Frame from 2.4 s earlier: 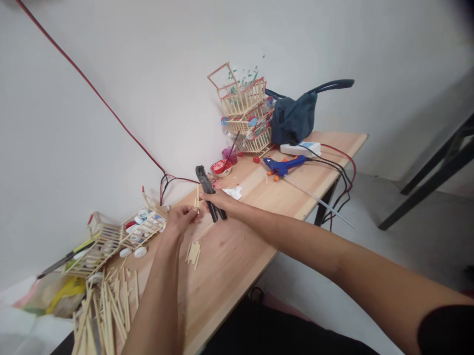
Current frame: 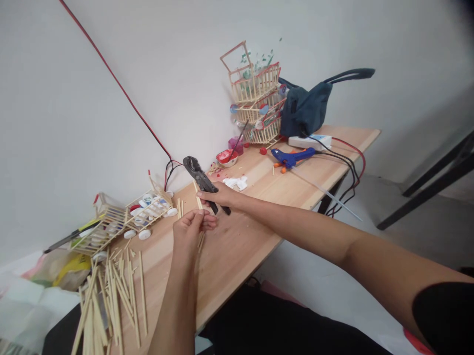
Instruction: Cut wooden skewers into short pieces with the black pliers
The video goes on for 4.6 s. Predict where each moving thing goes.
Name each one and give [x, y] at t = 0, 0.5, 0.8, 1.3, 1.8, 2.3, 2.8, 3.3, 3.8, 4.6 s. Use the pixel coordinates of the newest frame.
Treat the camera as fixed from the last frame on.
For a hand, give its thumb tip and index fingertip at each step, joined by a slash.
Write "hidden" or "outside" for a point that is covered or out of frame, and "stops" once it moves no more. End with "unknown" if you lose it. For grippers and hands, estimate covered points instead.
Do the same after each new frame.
black pliers: [203, 182] [204, 183] [204, 182] [204, 182] [204, 181] [204, 183] [201, 185] [200, 186] [202, 187] [197, 221]
medium-length wooden skewer: [198, 195] [200, 196] [199, 195] [200, 196] [200, 196] [200, 196] [198, 200] [198, 201] [182, 200] [171, 218]
short wooden skewer piece: [200, 204] [203, 205] [202, 204] [204, 205] [204, 204] [204, 205] [202, 209] [201, 210] [191, 216] [173, 228]
left hand: [206, 209]/[209, 214] [209, 210]/[212, 212] [207, 209]/[210, 213] [205, 208]/[211, 210] [209, 211]/[213, 211] [210, 211]/[213, 212] [203, 209]/[206, 211] [204, 209]/[206, 211] [188, 211]/[191, 213] [177, 230]/[184, 234]
right hand: [196, 195]/[203, 200] [198, 196]/[205, 201] [197, 196]/[205, 202] [197, 196]/[205, 200] [196, 196]/[205, 201] [197, 196]/[205, 201] [196, 200]/[204, 202] [196, 200]/[203, 203] [196, 199]/[202, 204] [183, 235]/[211, 232]

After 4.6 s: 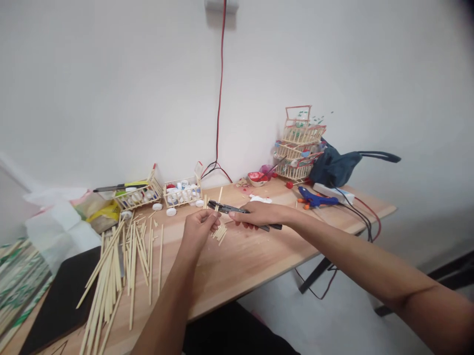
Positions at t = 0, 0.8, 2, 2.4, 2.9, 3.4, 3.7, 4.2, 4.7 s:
black pliers: [238, 212] [241, 215] [239, 220] [239, 220] [243, 202] [246, 192] [244, 191] [229, 196] [233, 189]
medium-length wooden skewer: [218, 201] [223, 206] [226, 212] [227, 211] hidden hidden hidden hidden hidden
left hand: [221, 213]/[221, 219] [223, 220]/[224, 222] [227, 227]/[226, 227] [228, 227]/[226, 227] [214, 220]/[214, 226] [214, 223]/[216, 230] [213, 213]/[213, 221] [223, 214]/[224, 218] [195, 206]/[195, 206]
right hand: [228, 217]/[242, 227] [232, 220]/[248, 231] [236, 225]/[254, 235] [237, 226]/[253, 236] [242, 202]/[246, 218] [247, 183]/[238, 198] [239, 190]/[234, 199] [225, 208]/[225, 209] [225, 195]/[228, 199]

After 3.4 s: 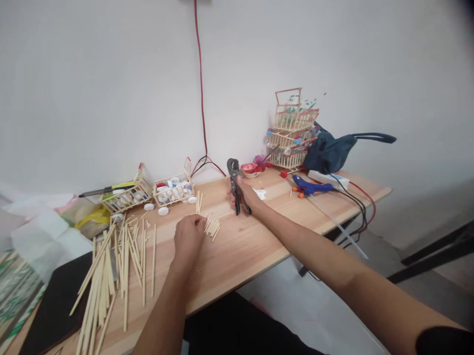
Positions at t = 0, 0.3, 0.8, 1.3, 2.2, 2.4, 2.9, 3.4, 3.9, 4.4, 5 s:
black pliers: [237, 185] [234, 185] [219, 191] [223, 184] [230, 183] [228, 183] [227, 183] [220, 188] stops
long wooden skewer: hidden hidden hidden hidden hidden hidden hidden [207, 201] [208, 200] [202, 183] [207, 177]
short wooden skewer piece: hidden hidden [211, 204] [212, 199] [219, 196] [218, 195] [217, 197] hidden hidden hidden hidden
left hand: [206, 220]/[208, 227] [203, 211]/[204, 218] [213, 211]/[215, 214] [183, 205]/[184, 204] [134, 241]/[137, 242] [143, 240]/[142, 246] [134, 235]/[136, 236] [204, 203]/[210, 199] [209, 206]/[213, 196] [205, 204]/[210, 193] [218, 210]/[212, 210]
right hand: [237, 176]/[229, 193] [228, 184]/[225, 194] [214, 205]/[215, 205] [215, 191]/[218, 194] [219, 189]/[222, 192] [219, 189]/[222, 192] [217, 189]/[220, 194] [213, 199]/[216, 206] [210, 202]/[217, 208] [211, 205]/[214, 207] [212, 203]/[212, 202]

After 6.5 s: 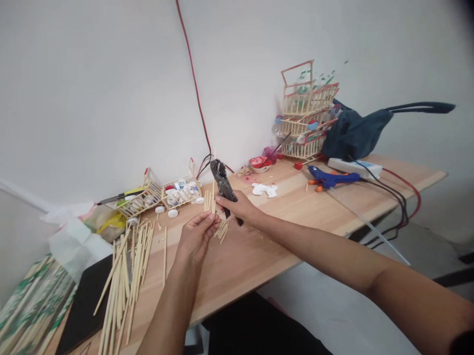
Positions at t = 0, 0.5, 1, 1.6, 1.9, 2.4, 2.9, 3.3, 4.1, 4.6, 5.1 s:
black pliers: [225, 188] [221, 191] [226, 191] [224, 192] [219, 194] [219, 194] [240, 209] [234, 212] [236, 213] [234, 216] [237, 217]
long wooden skewer: [213, 184] [215, 183] [217, 186] [215, 186] [210, 185] [209, 184] [204, 183] [209, 187] [215, 192] [221, 196] [227, 199]
short wooden skewer piece: [214, 208] [214, 210] [217, 208] [217, 210] [214, 210] [211, 211] [206, 210] [209, 212] [212, 216] [217, 219] [222, 220]
left hand: [217, 216]/[212, 213] [217, 216]/[214, 213] [220, 217]/[218, 215] [221, 215]/[220, 216] [218, 214]/[215, 216] [215, 216]/[214, 220] [211, 217]/[211, 221] [213, 218]/[214, 220] [216, 223]/[217, 226] [221, 224]/[220, 228] [225, 226]/[224, 229]
right hand: [216, 198]/[217, 199] [213, 202]/[217, 204] [213, 199]/[220, 205] [213, 203]/[221, 208] [211, 208]/[217, 210] [212, 207]/[217, 209] [234, 221]/[250, 225] [227, 225]/[246, 231] [230, 227]/[245, 229] [232, 228]/[252, 229] [236, 228]/[253, 231]

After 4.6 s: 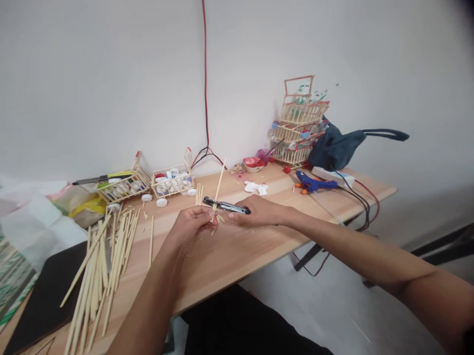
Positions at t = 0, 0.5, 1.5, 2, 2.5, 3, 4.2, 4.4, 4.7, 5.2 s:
black pliers: [230, 207] [232, 209] [226, 207] [224, 209] [225, 210] [226, 210] [234, 198] [240, 190] [231, 180] [235, 178]
long wooden skewer: [219, 186] [224, 190] [221, 188] [218, 191] [219, 190] [219, 189] [219, 172] stops
left hand: [218, 213]/[215, 218] [221, 216]/[218, 219] [218, 214]/[214, 216] [218, 216]/[212, 220] [219, 218]/[214, 219] [221, 219]/[216, 220] [210, 211]/[207, 214] [205, 211]/[204, 215] [206, 211]/[205, 218] [210, 213]/[210, 217]
right hand: [228, 218]/[245, 221] [231, 219]/[245, 224] [224, 218]/[242, 220] [222, 219]/[238, 219] [223, 221]/[240, 219] [225, 221]/[240, 219] [233, 205]/[246, 216] [233, 189]/[245, 210] [227, 171]/[226, 189] [233, 170]/[228, 185]

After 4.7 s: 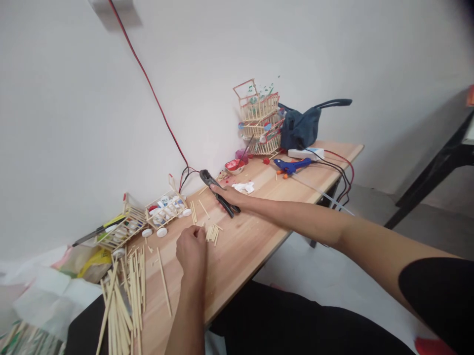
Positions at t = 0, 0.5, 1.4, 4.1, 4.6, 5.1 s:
black pliers: [218, 191] [221, 188] [218, 187] [234, 163] [235, 162] [202, 189]
long wooden skewer: [205, 188] [205, 188] hidden hidden [212, 181] [178, 195]
left hand: [203, 228]/[205, 234] [207, 228]/[210, 231] [214, 222]/[217, 221] unknown
right hand: [211, 185]/[216, 201] [216, 182]/[217, 196] [214, 181]/[211, 200] [226, 168]/[225, 167] [225, 172]/[226, 170] [212, 198]/[211, 195]

